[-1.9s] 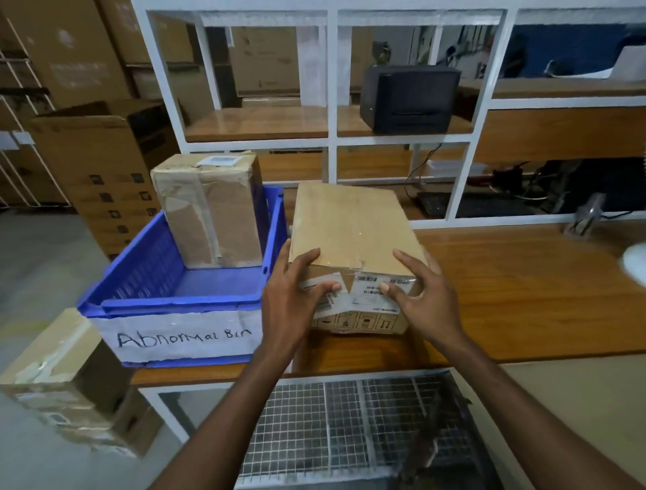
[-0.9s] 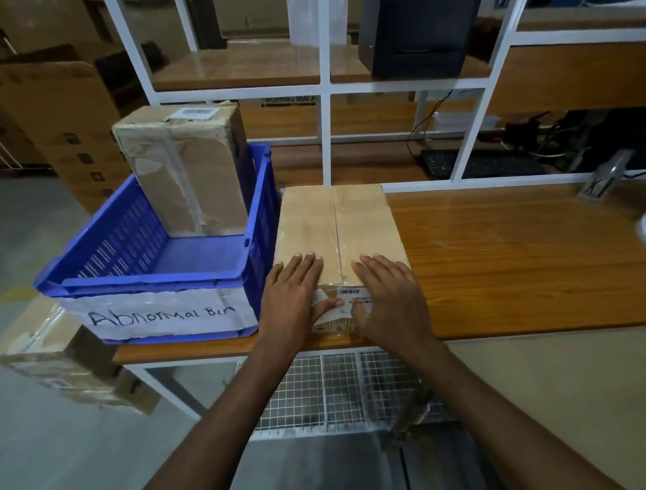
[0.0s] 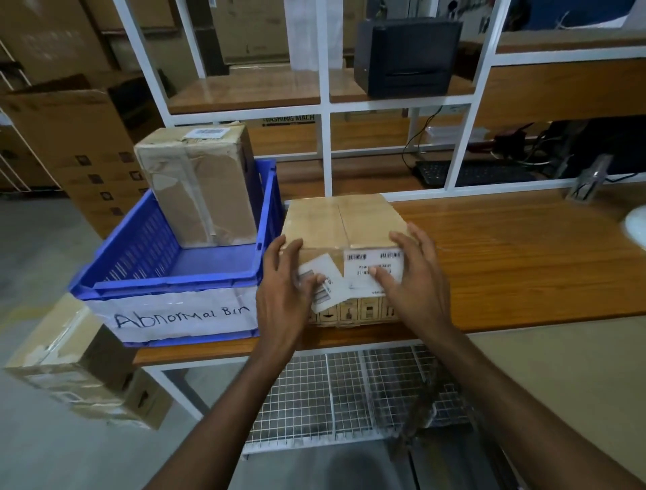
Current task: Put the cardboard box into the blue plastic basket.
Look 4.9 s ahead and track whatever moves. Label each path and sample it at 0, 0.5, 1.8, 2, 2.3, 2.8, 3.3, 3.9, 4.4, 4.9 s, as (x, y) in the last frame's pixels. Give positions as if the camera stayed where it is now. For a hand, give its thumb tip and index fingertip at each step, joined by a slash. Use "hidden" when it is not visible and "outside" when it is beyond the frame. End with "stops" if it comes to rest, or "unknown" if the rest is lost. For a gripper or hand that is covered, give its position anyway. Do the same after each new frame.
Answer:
brown PICO cardboard box with barcode labels and a torn hole: (345, 258) (344, 220) (340, 240) (343, 247) (342, 242) (342, 271) (339, 270) (338, 274) (335, 277) (346, 243)
left hand: (321, 274)/(299, 240) (346, 224)/(318, 183) (323, 174)/(300, 163) (323, 162)/(299, 159) (331, 180)/(306, 152) (331, 225)/(321, 210) (328, 259)/(324, 240) (328, 260)/(325, 241) (331, 323)/(316, 270) (327, 203)/(309, 184)
right hand: (374, 268)/(392, 233) (365, 203)/(374, 178) (360, 185)/(370, 157) (362, 175)/(370, 150) (356, 169)/(363, 147) (350, 227)/(360, 209) (347, 259)/(349, 242) (347, 261)/(348, 242) (348, 308)/(367, 282) (374, 191)/(392, 175)

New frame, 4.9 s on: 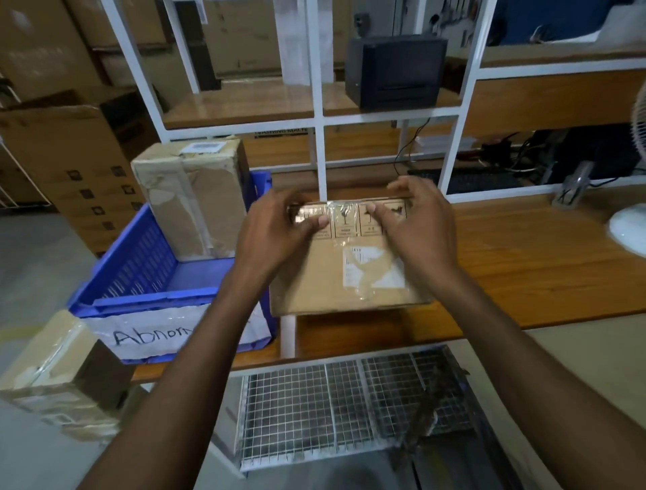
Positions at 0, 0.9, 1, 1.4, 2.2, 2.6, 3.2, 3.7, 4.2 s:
brown PICO cardboard box with barcode labels and a torn hole: (347, 253) (344, 231) (346, 230) (347, 212) (337, 245) (336, 248) (336, 248) (330, 255) (334, 217)
left hand: (327, 215)/(310, 197) (362, 260)/(325, 190) (360, 254)/(324, 189) (366, 240)/(319, 191) (355, 280)/(303, 243) (333, 276)/(327, 210) (330, 274)/(322, 217) (314, 230)/(297, 214) (330, 268)/(290, 211)
right hand: (373, 202)/(389, 187) (351, 216)/(359, 184) (358, 218)/(373, 185) (375, 218)/(416, 174) (348, 275)/(333, 243) (333, 270)/(343, 217) (332, 270)/(344, 223) (341, 237)/(352, 219) (352, 276)/(367, 219)

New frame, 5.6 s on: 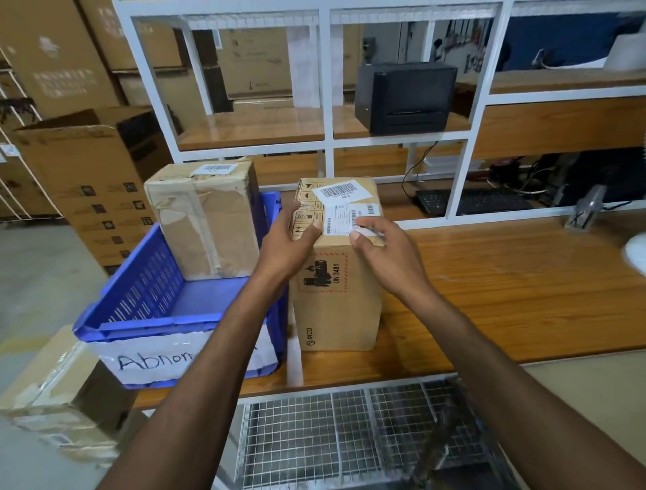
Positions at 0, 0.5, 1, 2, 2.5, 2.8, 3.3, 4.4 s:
brown PICO cardboard box with barcode labels and a torn hole: (337, 263) (337, 238) (339, 263) (348, 267) (351, 242) (357, 221) (355, 231) (376, 268)
left hand: (320, 222)/(304, 199) (320, 275)/(302, 216) (301, 283)/(292, 243) (330, 255)/(309, 252) (337, 259)/(309, 236) (335, 264)/(306, 236) (337, 267)/(308, 238) (331, 235)/(344, 236)
right hand: (353, 230)/(358, 215) (352, 273)/(398, 197) (350, 271)/(373, 197) (370, 266)/(383, 259) (363, 267)/(386, 234) (362, 271)/(383, 240) (360, 274)/(382, 239) (352, 305)/(366, 254)

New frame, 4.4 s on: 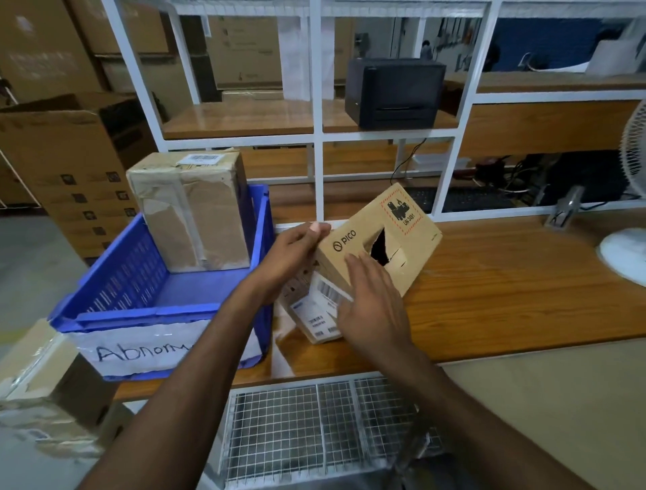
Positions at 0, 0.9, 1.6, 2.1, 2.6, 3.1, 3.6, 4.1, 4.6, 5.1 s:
brown PICO cardboard box with barcode labels and a torn hole: (361, 261) (359, 265) (363, 256) (368, 266) (359, 263) (364, 259) (344, 251) (345, 261) (353, 258) (375, 224)
left hand: (318, 226)/(331, 228) (343, 274)/(305, 265) (359, 307)/(306, 268) (349, 320)/(310, 278) (353, 294)/(297, 260) (327, 223)/(295, 207) (321, 282)/(294, 249) (311, 268)/(287, 238) (304, 195)/(287, 209) (272, 222)/(285, 217)
right hand: (338, 296)/(352, 246) (383, 259)/(405, 251) (394, 323)/(435, 268) (396, 310)/(428, 270) (382, 299)/(425, 257) (399, 235)/(430, 219) (382, 284)/(404, 248) (392, 257)/(412, 219) (410, 242)/(414, 196) (375, 238)/(390, 177)

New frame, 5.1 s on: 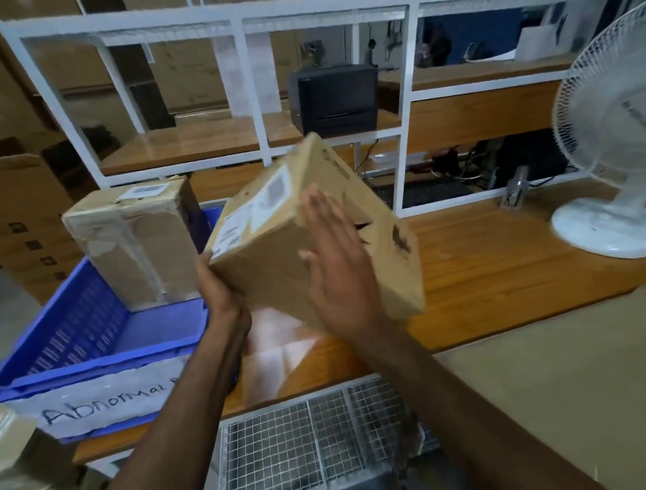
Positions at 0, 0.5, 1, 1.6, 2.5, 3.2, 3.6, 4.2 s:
brown PICO cardboard box with barcode labels and a torn hole: (313, 237) (290, 194) (48, 122) (7, 239) (95, 276) (105, 284) (107, 284) (80, 292)
left hand: (211, 249)/(228, 242) (177, 237)/(193, 220) outside outside (22, 248)/(29, 254) (64, 295)/(53, 263) (72, 301)/(55, 270) (60, 280)/(13, 226)
right hand: (309, 253)/(310, 192) (301, 237)/(294, 166) (178, 190)/(189, 100) (82, 254)/(86, 180) (136, 268)/(144, 212) (138, 285)/(166, 238) (140, 293)/(169, 247) (141, 276)/(132, 219)

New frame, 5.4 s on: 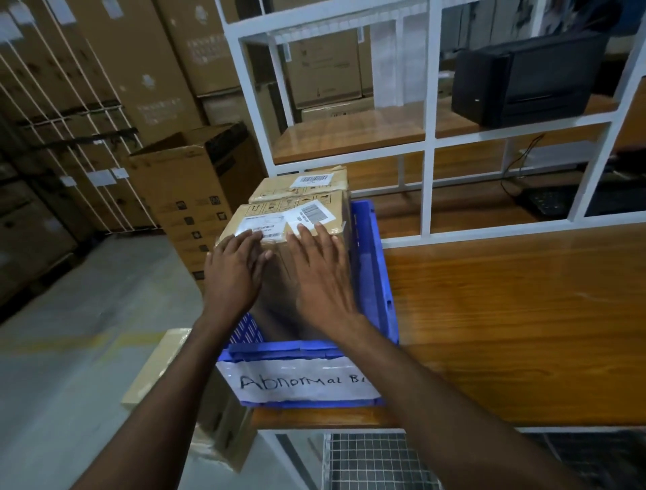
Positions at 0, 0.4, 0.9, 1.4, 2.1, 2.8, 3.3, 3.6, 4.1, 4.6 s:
brown PICO cardboard box with barcode labels and a torn hole: (290, 263) (282, 270) (277, 267) (286, 275) (283, 261) (275, 250) (288, 275) (278, 272) (277, 272) (289, 261)
left hand: (267, 253)/(259, 233) (250, 247)/(234, 241) (240, 232)/(214, 231) (242, 244)/(219, 239) (320, 245)/(236, 241) (215, 184)/(227, 168) (253, 234)/(266, 227) (251, 248)/(211, 235) (263, 263)/(225, 271) (232, 209)/(244, 207)
right hand: (297, 286)/(294, 231) (287, 237)/(292, 236) (304, 218)/(314, 207) (323, 235)/(331, 224) (323, 202)/(330, 205) (295, 208)/(334, 154) (281, 279)/(292, 256) (287, 249)/(285, 251) (295, 219)/(316, 207) (308, 205)/(335, 194)

